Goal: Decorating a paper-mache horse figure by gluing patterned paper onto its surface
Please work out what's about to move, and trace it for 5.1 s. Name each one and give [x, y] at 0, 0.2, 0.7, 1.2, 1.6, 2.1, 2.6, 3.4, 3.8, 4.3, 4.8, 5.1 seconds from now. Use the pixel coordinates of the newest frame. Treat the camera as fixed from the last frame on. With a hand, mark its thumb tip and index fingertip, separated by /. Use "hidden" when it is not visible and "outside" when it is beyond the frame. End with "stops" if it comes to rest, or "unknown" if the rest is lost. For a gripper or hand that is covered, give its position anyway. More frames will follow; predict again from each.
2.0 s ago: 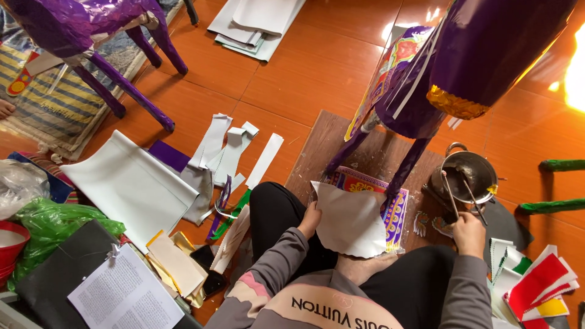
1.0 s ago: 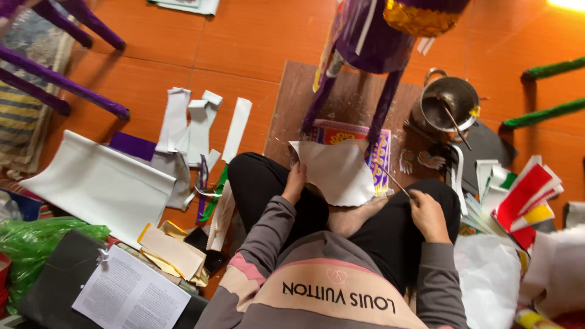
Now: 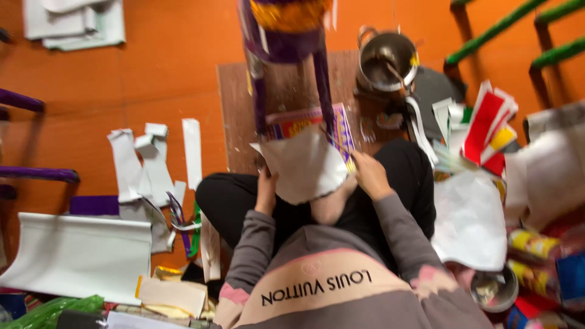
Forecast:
yellow and purple patterned paper with white back: [304, 165] [302, 167] [308, 165] [301, 178] [308, 174] [304, 164] [305, 164] [286, 186] [288, 179] [281, 154] [288, 157] [286, 159]
thin wooden glue brush: [346, 152] [376, 116] [380, 84] stops
left hand: [281, 171]/[269, 159] [279, 169]/[266, 158] [289, 168]/[276, 153] [287, 170]/[275, 153] [293, 169]/[284, 149] [302, 172]/[284, 148] [290, 164]/[274, 147] [241, 144]/[248, 136] [233, 142]/[239, 140] [226, 128]/[226, 129] [235, 129]/[237, 129] [237, 134]/[240, 133]
right hand: [358, 166]/[351, 150] [383, 141]/[381, 129] [348, 113]/[347, 105] [275, 186]/[270, 161] [284, 154]/[289, 156] [292, 140]/[298, 139] [294, 138]/[300, 135] [278, 170]/[272, 168] [298, 158]/[292, 152] [309, 128]/[306, 124] [315, 122]/[313, 120] [318, 124]/[318, 122]

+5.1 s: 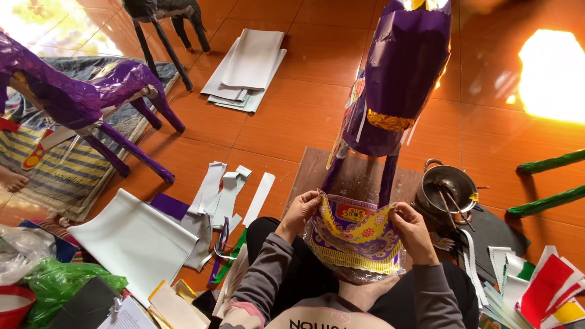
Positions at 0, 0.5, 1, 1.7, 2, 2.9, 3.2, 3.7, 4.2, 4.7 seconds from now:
yellow and purple patterned paper with white back: [355, 231] [355, 237] [358, 194] [366, 170] [369, 163] [369, 172] [370, 172] [364, 162] [358, 161] [355, 167]
left hand: [324, 196]/[325, 196] [323, 197]/[325, 197] [318, 161]/[320, 164] [334, 123]/[338, 131] [345, 114]/[349, 124] [352, 125]/[352, 126] [348, 126]/[348, 129] [349, 113]/[350, 114] [348, 109]/[349, 110] [345, 114]/[344, 107]
right hand: [391, 214]/[392, 212] [390, 215]/[392, 215] [404, 172]/[403, 165] [418, 139]/[415, 142] [424, 131]/[421, 134] [418, 132]/[418, 130] [413, 125]/[414, 124] [406, 124]/[409, 124] [395, 116]/[397, 112] [413, 121]/[417, 114]

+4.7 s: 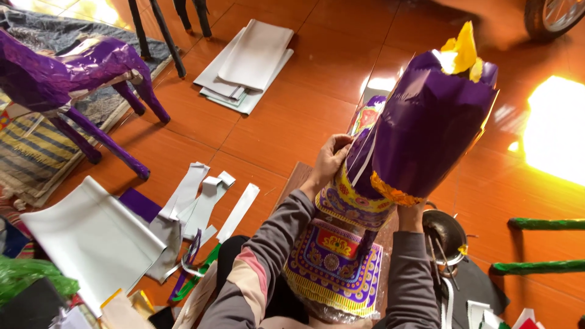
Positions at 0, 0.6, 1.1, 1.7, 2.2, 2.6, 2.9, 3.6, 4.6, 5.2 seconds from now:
yellow and purple patterned paper with white back: [353, 201] [357, 194] [357, 194] [357, 194] [357, 194] [357, 194] [357, 194] [357, 194] [344, 190] [338, 187]
purple paper-mache horse with gold muzzle: [395, 160] [391, 155] [391, 144] [391, 144] [391, 144] [391, 144] [391, 154] [398, 151] stops
left hand: [352, 146]/[352, 137] [330, 151]/[329, 138] [275, 230]/[278, 227] [339, 265]/[346, 243] [330, 250]/[336, 241] [347, 198]/[340, 169] [375, 154]/[364, 140] [356, 171]/[340, 145] [385, 216]/[402, 199] [377, 235]/[381, 219]
right hand: [426, 169]/[432, 163] [412, 198]/[417, 191] [366, 270]/[367, 265] [534, 314]/[515, 284] [454, 266]/[464, 268] [430, 213]/[435, 211] [417, 168]/[453, 146] [441, 196]/[455, 180] [378, 208]/[385, 198] [371, 209]/[378, 201]

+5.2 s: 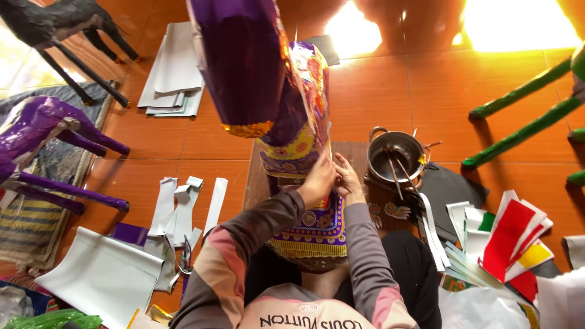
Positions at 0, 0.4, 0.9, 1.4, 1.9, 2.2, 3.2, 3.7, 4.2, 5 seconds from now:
purple paper-mache horse with gold muzzle: [274, 96] [274, 96] [289, 101] [294, 104] [292, 100] [302, 94] [324, 89] [327, 94] [330, 103] [294, 102]
left hand: [336, 187]/[336, 170] [289, 199]/[279, 192] [295, 178]/[288, 162] [290, 181]/[285, 166] [291, 182]/[284, 165] [291, 183]/[283, 165] [273, 153]/[270, 147] [273, 163]/[272, 154] [277, 166]/[273, 157] [282, 164]/[258, 138]
right hand: [331, 163]/[337, 154] [328, 125]/[324, 111] [320, 125]/[310, 128] [318, 139]/[323, 133] [315, 135]/[310, 132] [327, 171]/[331, 159] [293, 223]/[294, 223] [264, 181]/[262, 158] [273, 193]/[272, 175] [281, 181]/[288, 181]

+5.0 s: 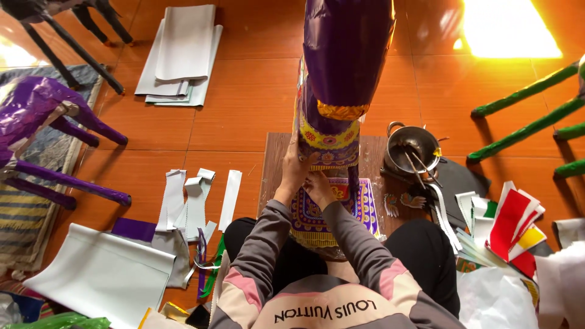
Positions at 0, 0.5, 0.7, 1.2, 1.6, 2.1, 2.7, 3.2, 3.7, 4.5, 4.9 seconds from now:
thin wooden glue brush: [414, 169] [414, 169] [414, 169] [414, 169] [414, 169] [414, 169] [414, 169] [414, 169] [416, 161] [421, 160] [404, 169]
purple paper-mache horse with gold muzzle: [336, 91] [332, 100] [330, 101] [333, 101] [340, 100] [338, 93] [340, 95] [343, 103] stops
left hand: [320, 154]/[296, 127] [315, 147]/[297, 128] [302, 154]/[295, 141] [303, 177]/[295, 158] [300, 181]/[293, 158] [318, 149]/[298, 129] [327, 152]/[299, 131] [303, 213]/[297, 203] [317, 244]/[314, 241] [315, 239]/[315, 234] [309, 208]/[312, 202]
right hand: [303, 173]/[309, 173] [301, 175]/[305, 171] [312, 190]/[314, 183] [346, 178]/[356, 161] [351, 178]/[361, 164] [309, 169]/[313, 161] [312, 173]/[312, 168] [343, 230]/[342, 221] [410, 178]/[411, 172] [424, 173]/[423, 176] [411, 187]/[410, 184]

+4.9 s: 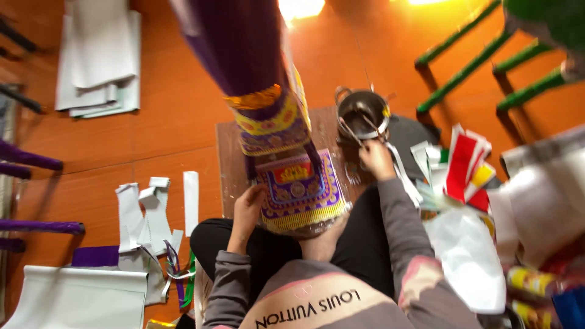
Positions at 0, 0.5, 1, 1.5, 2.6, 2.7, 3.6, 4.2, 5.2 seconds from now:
thin wooden glue brush: [353, 134] [361, 129] [329, 57] [330, 53] [308, 26] [313, 3] [190, 58] [176, 17] outside
left hand: [264, 195]/[266, 187] [217, 96]/[219, 68] [230, 89]/[227, 63] [233, 92]/[229, 64] [234, 96]/[227, 63] [235, 101]/[234, 69] [232, 105]/[233, 77] [236, 101]/[238, 78] [235, 105]/[238, 83]
right hand: [363, 150]/[363, 147] [363, 147]/[358, 139] [364, 89]/[353, 80] [350, 72]/[347, 66] [339, 55]/[330, 45] [345, 26]/[334, 20] [261, 13]/[270, 40] outside/[259, 19] outside

